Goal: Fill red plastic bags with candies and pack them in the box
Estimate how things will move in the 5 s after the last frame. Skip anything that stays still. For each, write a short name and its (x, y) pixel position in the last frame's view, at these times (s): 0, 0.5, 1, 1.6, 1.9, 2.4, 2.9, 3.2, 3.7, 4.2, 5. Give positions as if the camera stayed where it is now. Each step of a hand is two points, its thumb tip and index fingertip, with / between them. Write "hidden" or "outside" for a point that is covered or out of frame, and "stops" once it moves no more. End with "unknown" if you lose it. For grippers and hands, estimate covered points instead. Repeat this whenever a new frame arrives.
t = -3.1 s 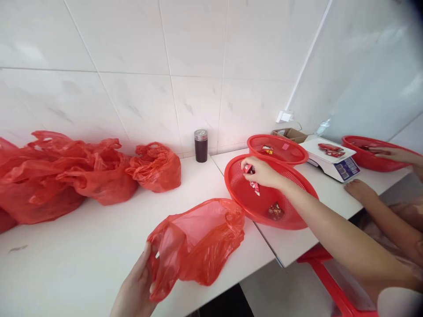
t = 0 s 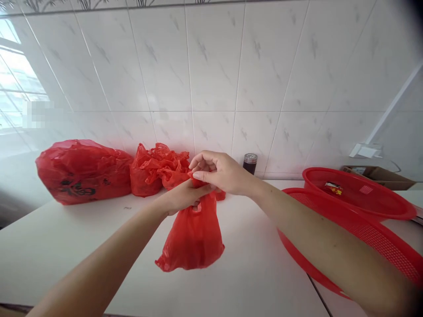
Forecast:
red plastic bag: hidden (187, 233) (197, 249) (207, 233) (205, 239) (209, 229) (207, 231) (204, 235) (131, 230) (117, 226) (95, 220)
left hand: (216, 185)/(213, 191) (201, 202)/(203, 209) (194, 207)/(201, 205) (180, 228)/(181, 239) (197, 216)/(197, 222) (196, 220)/(191, 218) (182, 228)/(178, 228) (201, 219)/(202, 213) (137, 217)/(142, 217) unknown
right hand: (200, 174)/(196, 171) (206, 204)/(204, 205) (202, 201)/(202, 213) (226, 210)/(226, 218) (214, 219)/(215, 223) (222, 216)/(224, 219) (228, 214)/(227, 218) (227, 213)/(227, 215) (230, 213)/(231, 211) (229, 214)/(228, 213) (217, 189)/(215, 186)

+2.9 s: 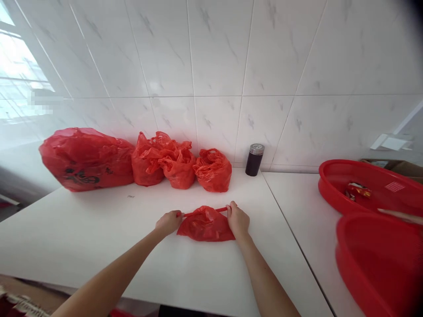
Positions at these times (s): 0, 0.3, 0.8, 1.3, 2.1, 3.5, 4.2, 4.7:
red plastic bag: (206, 225) (200, 230) (122, 226) (124, 218) (125, 203) stops
red plastic bag: hidden hidden hidden hidden hidden hidden (263, 222) (208, 220)
crumpled red plastic bag: hidden hidden hidden hidden hidden (189, 209) (215, 154) hidden
left hand: (182, 218)/(179, 219) (201, 211)/(202, 205) (134, 208)/(139, 208) unknown
right hand: (229, 206)/(228, 210) (228, 205)/(228, 207) (231, 205)/(233, 203) (230, 206)/(229, 205) (218, 180)/(216, 177) unknown

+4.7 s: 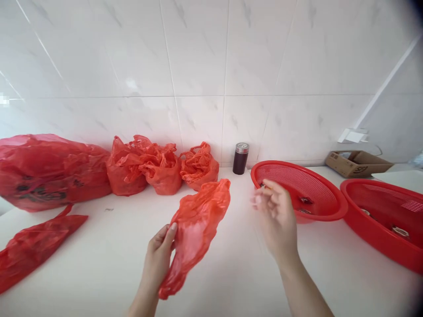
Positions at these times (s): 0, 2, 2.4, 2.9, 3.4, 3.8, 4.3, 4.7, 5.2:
red plastic bag: (197, 229) (214, 285) (231, 282) (197, 270) (213, 270) (212, 271) (191, 270) (208, 270) (225, 269)
red plastic basket: (387, 220) (387, 220) (387, 220) (387, 220) (387, 220) (387, 220) (387, 220) (387, 220) (399, 205)
handful of red and yellow candies: hidden (247, 214) (252, 195) (209, 265) (212, 261) (210, 263) (201, 269) hidden hidden
handful of dark red candies: hidden (269, 232) (269, 232) (269, 232) (262, 230) (267, 226) (193, 267) hidden hidden
bunch of red and orange candy packets: (393, 229) (393, 229) (393, 229) (393, 229) (393, 229) (393, 229) (393, 229) (369, 212) (353, 201)
left hand: (179, 224)/(178, 239) (173, 248)/(179, 232) (186, 252)/(187, 222) (170, 271)/(178, 228) (175, 266)/(177, 225) (175, 267)/(180, 227) (173, 255)/(177, 219) unknown
right hand: (253, 202)/(256, 189) (257, 229)/(239, 211) (250, 202)/(240, 191) (224, 291)/(207, 273) (258, 246)/(255, 217) (272, 235)/(264, 225) (197, 277)/(190, 255) (330, 212)/(341, 202) (362, 220)/(356, 207)

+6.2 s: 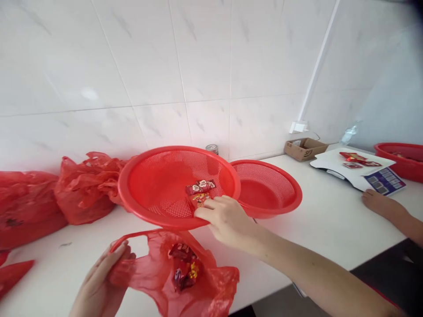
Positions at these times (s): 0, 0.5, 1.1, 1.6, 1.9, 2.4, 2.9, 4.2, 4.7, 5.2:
red plastic bag: (184, 275) (138, 301) hidden hidden hidden hidden (92, 300) (161, 255) (150, 258) (149, 266)
red plastic basket: (178, 187) (233, 197) (238, 197) stops
handful of red and yellow candies: (188, 269) (176, 276) hidden hidden hidden hidden hidden hidden hidden hidden
handful of dark red candies: (178, 275) (161, 285) hidden hidden hidden hidden hidden hidden hidden hidden
bunch of red and orange candy packets: (200, 192) (249, 201) (246, 204) stops
left hand: (128, 246)/(129, 241) (131, 243)/(140, 233) (80, 229)/(89, 219) (89, 200)/(99, 205) (164, 215)/(170, 210) (145, 212)/(151, 227) (144, 223)/(157, 216) (150, 253)/(149, 252) (135, 259)/(135, 276) (164, 248)/(163, 241)
right hand: (216, 216)/(202, 218) (232, 217)/(226, 212) (227, 199)/(213, 205) (194, 176)/(184, 181) (141, 193)/(127, 194) (145, 224)/(144, 216) (152, 218)/(149, 223) (184, 223)/(187, 224) (191, 218)/(192, 220) (188, 215)/(189, 216)

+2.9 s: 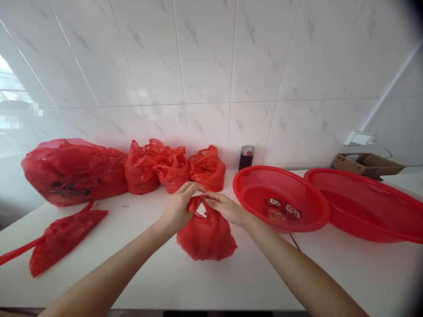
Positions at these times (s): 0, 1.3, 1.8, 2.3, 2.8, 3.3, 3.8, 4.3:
red plastic bag: hidden (200, 231) (193, 229) (194, 235) (121, 234) (64, 234) (122, 217) (122, 217)
left hand: (195, 201)/(206, 197) (185, 229)/(184, 228) (175, 230)/(175, 243) (200, 228)/(198, 222) unknown
right hand: (204, 197)/(199, 202) (215, 212)/(217, 215) (221, 210)/(221, 212) (221, 206)/(220, 208) (220, 208)/(221, 208) (219, 208)/(218, 208) (271, 236)/(265, 236) (232, 252)/(230, 250)

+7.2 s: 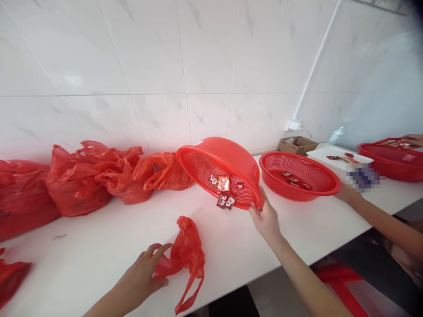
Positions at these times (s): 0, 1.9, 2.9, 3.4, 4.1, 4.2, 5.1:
red plastic bag: (185, 254) (159, 233) (129, 257) (143, 252) (148, 295) (163, 292) (179, 276)
red plastic basket: (221, 173) (278, 206) stops
bunch of red and orange candy packets: (225, 189) (210, 207) (210, 207) (210, 207) (196, 205) (194, 204) (172, 253)
left hand: (161, 280)/(172, 246) (144, 236)/(147, 235) (83, 243)/(74, 248) (97, 269)/(99, 240) (120, 274)/(128, 252) (130, 269)/(139, 250) (153, 280)/(164, 244)
right hand: (253, 205)/(259, 186) (338, 208)/(340, 206) (183, 233)/(195, 237) (190, 232)/(188, 227) (194, 207)/(195, 199) (195, 207)/(195, 200) (168, 289)/(165, 266)

